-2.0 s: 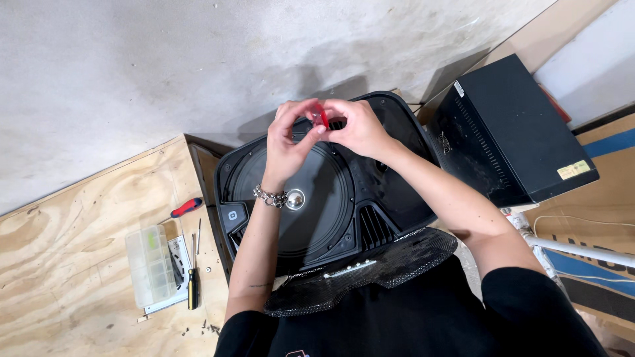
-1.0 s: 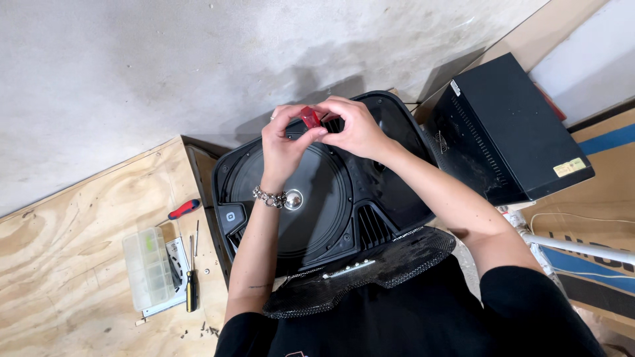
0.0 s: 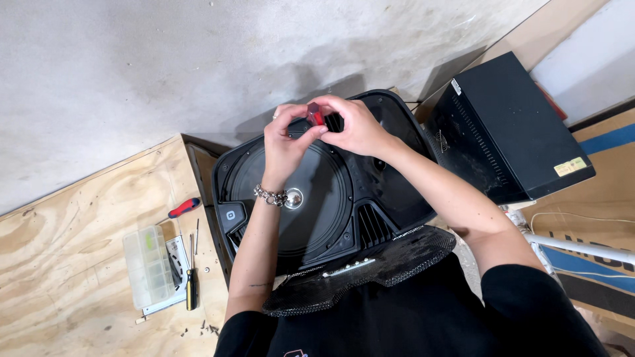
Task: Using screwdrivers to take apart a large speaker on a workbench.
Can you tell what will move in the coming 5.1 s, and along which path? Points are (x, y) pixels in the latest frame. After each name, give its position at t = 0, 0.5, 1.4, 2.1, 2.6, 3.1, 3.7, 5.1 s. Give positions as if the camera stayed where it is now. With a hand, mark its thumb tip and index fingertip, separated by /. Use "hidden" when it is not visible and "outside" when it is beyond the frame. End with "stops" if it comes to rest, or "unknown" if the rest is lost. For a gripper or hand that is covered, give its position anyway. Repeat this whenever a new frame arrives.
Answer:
long screwdriver with translucent red handle: (316, 116) (309, 117) (322, 109) (326, 103) (335, 115) (340, 104) (488, 60) (498, 163)
left hand: (326, 128)/(313, 109) (326, 128)/(313, 119) (335, 156)/(330, 150) (333, 152)/(330, 152) (331, 152)/(332, 150) (332, 152)/(334, 150) (327, 155)/(331, 147) (329, 151)/(323, 155)
right hand: (319, 132)/(309, 107) (313, 131)/(314, 122) (310, 120)/(314, 105) (319, 109)/(320, 95) (349, 111)/(332, 109) (347, 109)/(338, 106) (487, 75)/(492, 53) (523, 172)/(527, 160)

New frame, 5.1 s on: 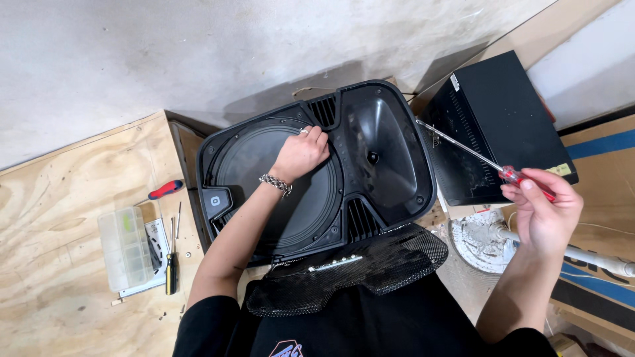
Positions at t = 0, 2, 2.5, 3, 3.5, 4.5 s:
long screwdriver with translucent red handle: (498, 169) hidden hidden (436, 133) (434, 169) (354, 181)
left hand: (325, 141)/(319, 145) (167, 223)/(169, 225) (170, 219)/(172, 222) (153, 219)/(162, 220) outside outside

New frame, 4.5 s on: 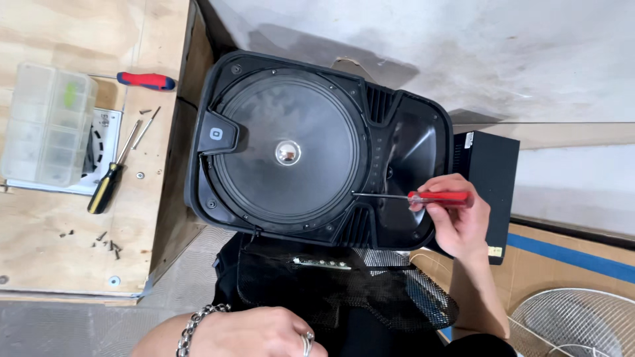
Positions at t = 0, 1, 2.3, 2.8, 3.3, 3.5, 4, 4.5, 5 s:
long screwdriver with translucent red handle: (414, 197) (400, 190) (392, 184) (395, 188) (402, 200) (398, 198) (401, 195) (401, 197) (398, 193)
left hand: outside outside/(278, 348) (393, 198)/(418, 182) (392, 203)/(409, 183) (400, 214)/(416, 191) (406, 217)/(418, 205) (402, 213)/(409, 193) (402, 201)/(431, 196) (398, 207)/(414, 184)
right hand: (431, 203)/(430, 191) (407, 193)/(408, 184) (371, 199)/(384, 198) (372, 197)/(387, 196) (382, 208)/(387, 202) (378, 213)/(392, 206) (376, 210)/(393, 212) (377, 211)/(393, 205) (377, 202)/(389, 200)

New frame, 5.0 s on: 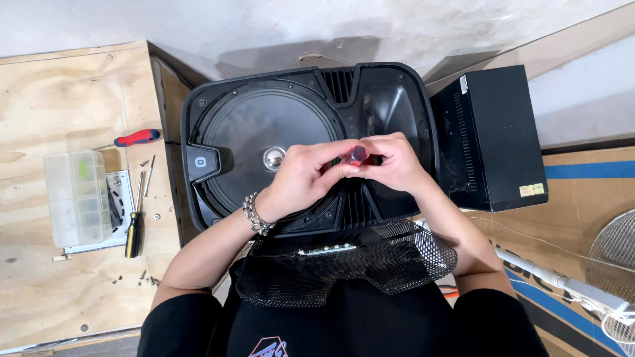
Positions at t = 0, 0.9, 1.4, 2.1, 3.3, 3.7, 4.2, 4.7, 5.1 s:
long screwdriver with translucent red handle: (356, 157) (356, 152) (351, 153) (356, 171) (359, 159) (363, 161) (364, 164) (359, 160) (365, 177)
left hand: (358, 170)/(365, 143) (357, 168)/(363, 142) (349, 165)/(367, 149) (359, 185)/(380, 170) (361, 171)/(373, 146) (370, 169)/(391, 155) (373, 167)/(396, 154) (364, 169)/(374, 155) (358, 179)/(379, 178)
right hand: (342, 172)/(353, 167) (344, 171)/(349, 163) (349, 170)/(363, 167) (344, 188)/(375, 179) (345, 176)/(357, 170) (351, 175)/(346, 155) (349, 174)/(349, 164) (398, 150)/(401, 134) (411, 153)/(413, 141)

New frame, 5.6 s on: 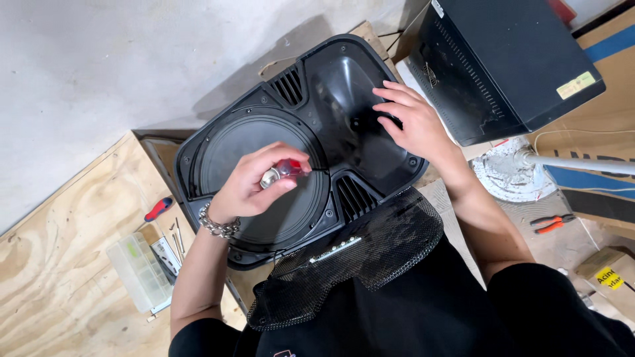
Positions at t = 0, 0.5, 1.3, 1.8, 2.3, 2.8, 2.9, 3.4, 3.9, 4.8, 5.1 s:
long screwdriver with translucent red handle: (299, 170) (299, 178) (300, 175) (298, 169) (297, 169) (308, 172) (300, 165) (296, 165) (287, 159) (292, 171) (293, 173)
left hand: (299, 182)/(305, 165) (306, 183)/(300, 166) (309, 185)/(305, 164) (312, 176)/(300, 159) (310, 181)/(298, 159) (306, 180)/(312, 159) (299, 174)/(301, 153) (295, 175)/(296, 156) (288, 164)/(286, 141) (296, 177)/(284, 158) (293, 180)/(288, 159)

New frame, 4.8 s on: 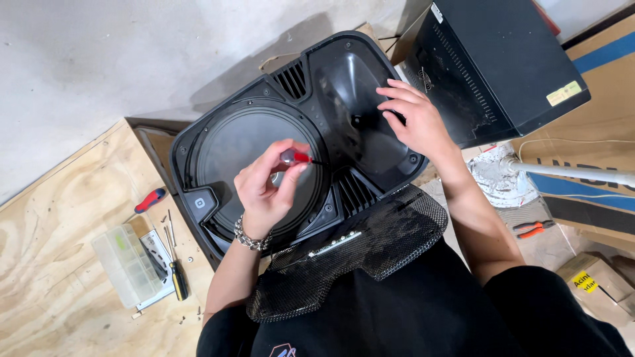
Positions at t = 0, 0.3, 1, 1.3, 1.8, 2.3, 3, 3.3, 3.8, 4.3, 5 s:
left hand: (304, 165)/(293, 144) (302, 166)/(298, 145) (310, 171)/(324, 155) (311, 169)/(312, 152) (306, 172)/(312, 164) (314, 165)/(314, 145) (303, 167)/(295, 145) (305, 174)/(302, 154) (295, 174)/(304, 156) (299, 178)/(306, 155) (303, 183)/(321, 175)

